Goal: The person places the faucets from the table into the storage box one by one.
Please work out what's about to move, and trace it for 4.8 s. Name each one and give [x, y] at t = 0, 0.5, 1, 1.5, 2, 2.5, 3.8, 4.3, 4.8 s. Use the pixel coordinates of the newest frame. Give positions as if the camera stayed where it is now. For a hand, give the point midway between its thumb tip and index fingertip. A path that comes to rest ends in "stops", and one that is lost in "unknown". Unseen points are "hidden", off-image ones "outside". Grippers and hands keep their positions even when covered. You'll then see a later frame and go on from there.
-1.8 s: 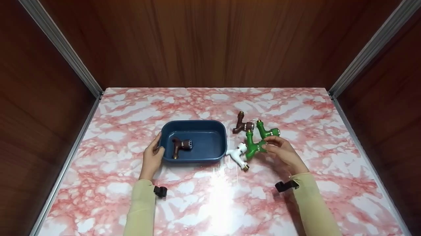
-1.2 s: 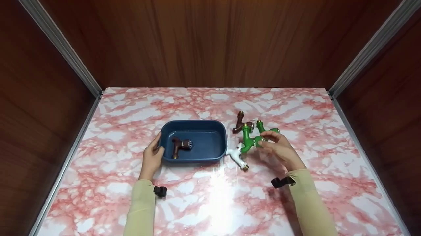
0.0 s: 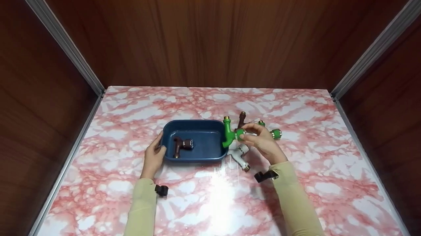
green faucet: [230, 135] [218, 138] [210, 138] [205, 137] [203, 140] [201, 143] [202, 147] stops
right hand: [244, 131] [232, 133] [223, 133] [217, 132] [214, 134] [212, 135] [211, 140] [211, 143] [212, 144]

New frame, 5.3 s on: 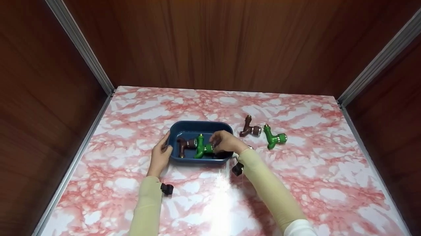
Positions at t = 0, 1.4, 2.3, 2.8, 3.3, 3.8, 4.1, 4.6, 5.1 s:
right hand: [216, 146] [212, 138] [223, 128] [229, 125] [239, 124] [251, 123] [255, 124] [261, 127] [266, 129]

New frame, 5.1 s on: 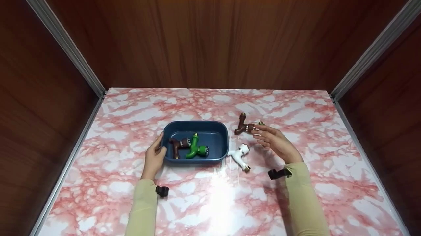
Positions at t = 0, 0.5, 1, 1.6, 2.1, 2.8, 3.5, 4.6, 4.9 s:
right hand: [260, 126] [256, 134] [252, 139] [249, 142] [248, 143] [248, 140] [247, 144] stops

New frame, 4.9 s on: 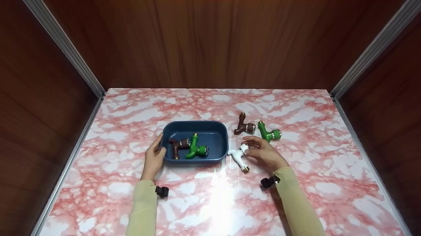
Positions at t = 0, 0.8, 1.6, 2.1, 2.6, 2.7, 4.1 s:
right hand: [247, 144] [248, 143] [249, 144] [250, 144] [251, 144] [251, 144] [256, 142]

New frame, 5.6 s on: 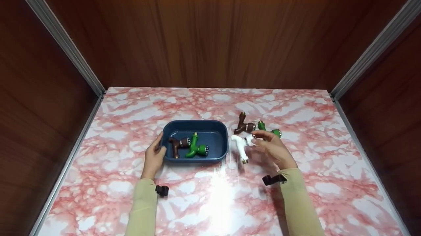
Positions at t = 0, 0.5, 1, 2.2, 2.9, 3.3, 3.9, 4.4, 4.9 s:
white faucet: [241, 144] [239, 142] [236, 139] [222, 133] [212, 133] [204, 133] [195, 135] [189, 137] [185, 140]
right hand: [255, 135] [252, 134] [251, 131] [237, 126] [226, 126] [219, 126] [209, 129] [203, 131] [199, 132]

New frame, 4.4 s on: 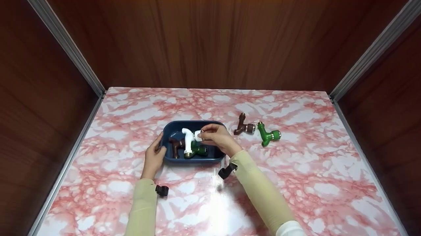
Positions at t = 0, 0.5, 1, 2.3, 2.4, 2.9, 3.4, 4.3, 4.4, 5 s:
right hand: [203, 131] [199, 133] [199, 134] [199, 136] [200, 134] [204, 132] [207, 130] [217, 125] [219, 125] [227, 123]

